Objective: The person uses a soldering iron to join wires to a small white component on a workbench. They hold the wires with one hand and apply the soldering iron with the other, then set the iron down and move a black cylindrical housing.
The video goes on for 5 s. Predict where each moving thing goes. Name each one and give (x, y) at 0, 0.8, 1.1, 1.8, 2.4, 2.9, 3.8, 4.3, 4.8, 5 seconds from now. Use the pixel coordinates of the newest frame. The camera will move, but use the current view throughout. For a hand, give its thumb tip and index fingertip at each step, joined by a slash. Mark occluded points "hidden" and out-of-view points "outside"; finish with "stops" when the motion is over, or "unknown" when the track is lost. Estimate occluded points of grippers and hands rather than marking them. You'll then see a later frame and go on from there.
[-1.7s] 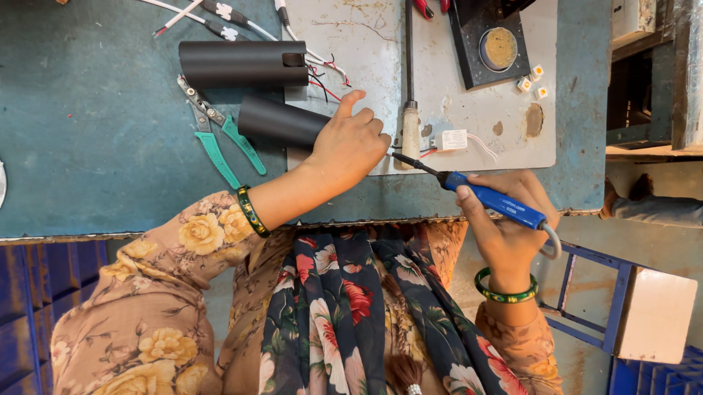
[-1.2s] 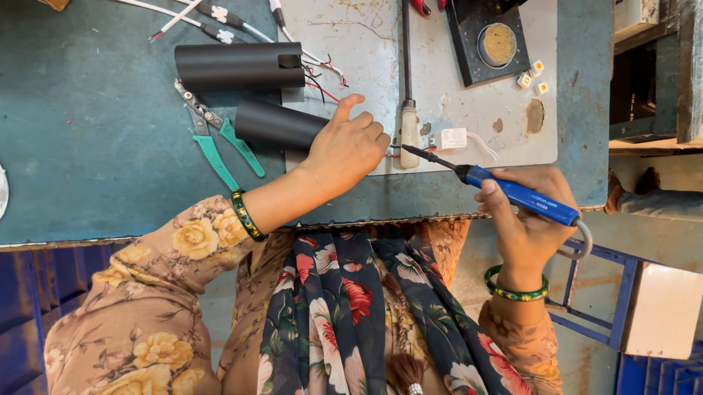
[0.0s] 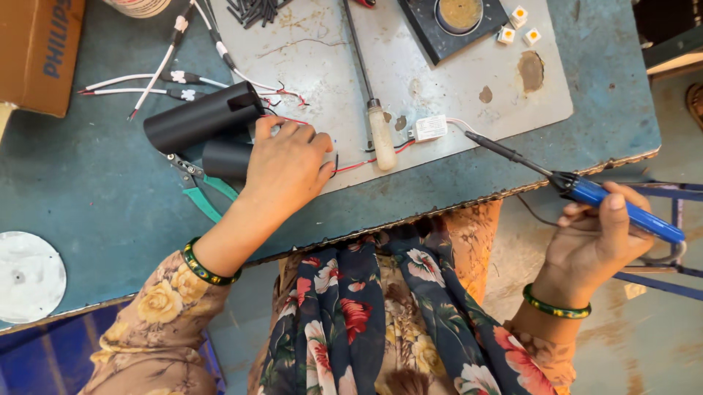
blue soldering iron: (593, 195) (580, 184) (554, 169) (500, 119) (428, 61) (418, 66) (421, 81) (409, 78) stops
left hand: (331, 165)/(324, 152) (340, 153)/(333, 151) stops
right hand: (616, 198)/(607, 193) (606, 187)/(596, 183) (573, 169)/(573, 164) (510, 111)/(521, 101) (417, 57)/(434, 46) (409, 63)/(424, 51) (408, 65)/(425, 55) (398, 62)/(415, 51) (407, 58)/(423, 49) (403, 57)/(420, 47)

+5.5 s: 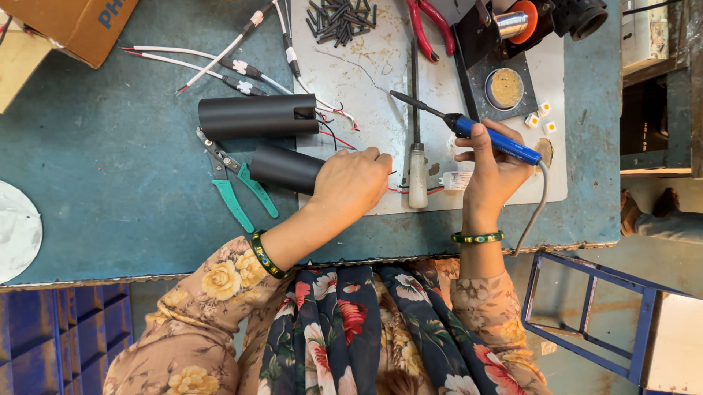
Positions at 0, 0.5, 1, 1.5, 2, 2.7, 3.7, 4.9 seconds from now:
blue soldering iron: (477, 131) (469, 125) (510, 154) (542, 210) (504, 232) (481, 225) (471, 223) (458, 226)
right hand: (477, 113)/(487, 109) (477, 116)/(479, 113) (535, 154)/(526, 149) (567, 211)/(558, 204) (499, 228)/(510, 224) (472, 223)/(483, 216) (457, 220)/(471, 213) (445, 222)/(461, 213)

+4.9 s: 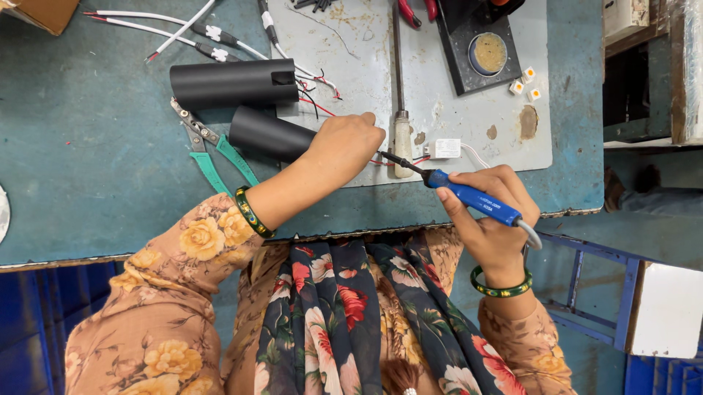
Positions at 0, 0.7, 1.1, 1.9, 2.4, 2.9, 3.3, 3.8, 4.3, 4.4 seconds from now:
blue soldering iron: (455, 190) (462, 190) (458, 187) (461, 185) (454, 187) (451, 188) (483, 190) (537, 194) (539, 201) (527, 198)
right hand: (441, 187)/(457, 177) (448, 187)/(464, 177) (444, 184)/(460, 175) (447, 183)/(464, 175) (442, 185)/(456, 176) (439, 185)/(453, 176) (470, 186)/(486, 178) (533, 187)/(549, 191) (537, 193)/(552, 199) (523, 195)/(537, 197)

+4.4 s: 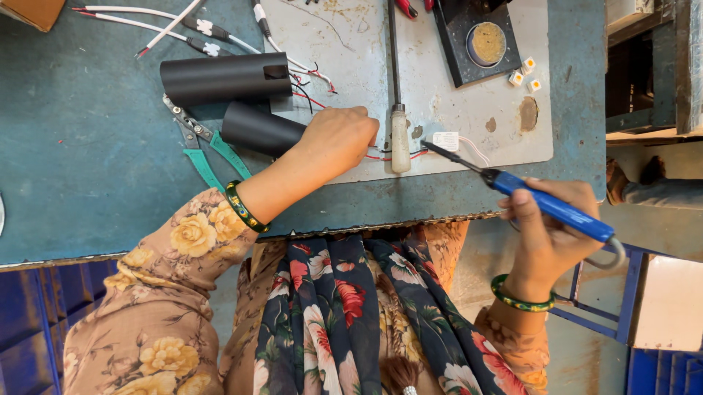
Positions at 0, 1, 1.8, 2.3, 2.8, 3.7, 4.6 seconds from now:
blue soldering iron: (523, 191) (471, 175) (459, 176) (457, 175) (450, 178) (493, 181) (550, 198)
right hand: (519, 188)/(533, 190) (460, 173)/(473, 165) (448, 174)/(461, 168) (444, 172)/(459, 165) (439, 175)/(452, 166) (484, 177)/(499, 170) (553, 195)/(556, 197)

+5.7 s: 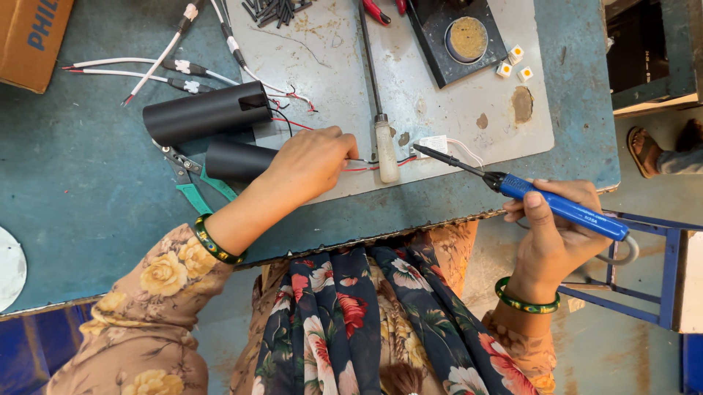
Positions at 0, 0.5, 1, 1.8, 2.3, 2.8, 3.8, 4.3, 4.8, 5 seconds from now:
blue soldering iron: (532, 194) (474, 191) (451, 184) (445, 184) (445, 183) (437, 182) (412, 195) (430, 191) (446, 190) (458, 191)
right hand: (531, 191)/(539, 191) (466, 190)/(480, 182) (437, 182)/(452, 172) (432, 181)/(446, 170) (431, 180)/(447, 169) (423, 179)/(438, 170) (395, 194)/(407, 181) (413, 187)/(428, 177) (430, 188)/(448, 180) (447, 187)/(464, 181)

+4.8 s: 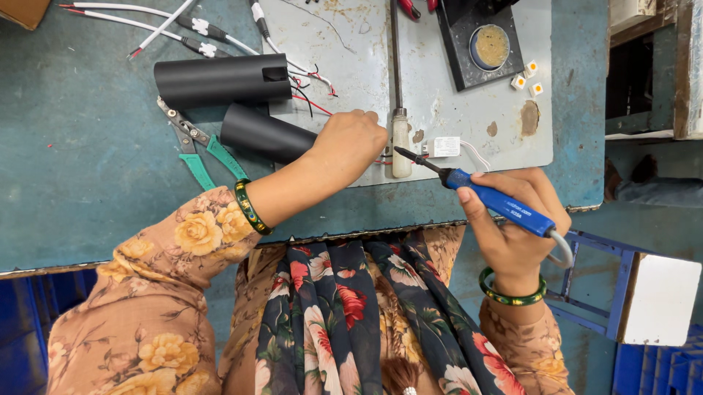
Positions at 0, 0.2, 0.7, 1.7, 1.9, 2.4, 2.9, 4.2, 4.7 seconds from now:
blue soldering iron: (478, 191) (489, 193) (566, 206) (578, 210) (579, 211) (580, 211) (582, 212) (458, 199) (455, 197)
left hand: (364, 144)/(365, 144) (363, 144)/(366, 145) (365, 145)/(366, 145) (366, 142)/(379, 128) (365, 142)/(378, 127) (362, 143)/(378, 127) (367, 142)/(380, 124) (360, 155)/(362, 158) (359, 155)/(362, 159)
right hand: (461, 187)/(481, 181) (478, 188)/(496, 183) (565, 197)/(573, 199) (580, 203)/(588, 206) (582, 204)/(589, 208) (584, 205)/(590, 210) (584, 203)/(592, 208) (446, 197)/(462, 186) (443, 195)/(458, 186)

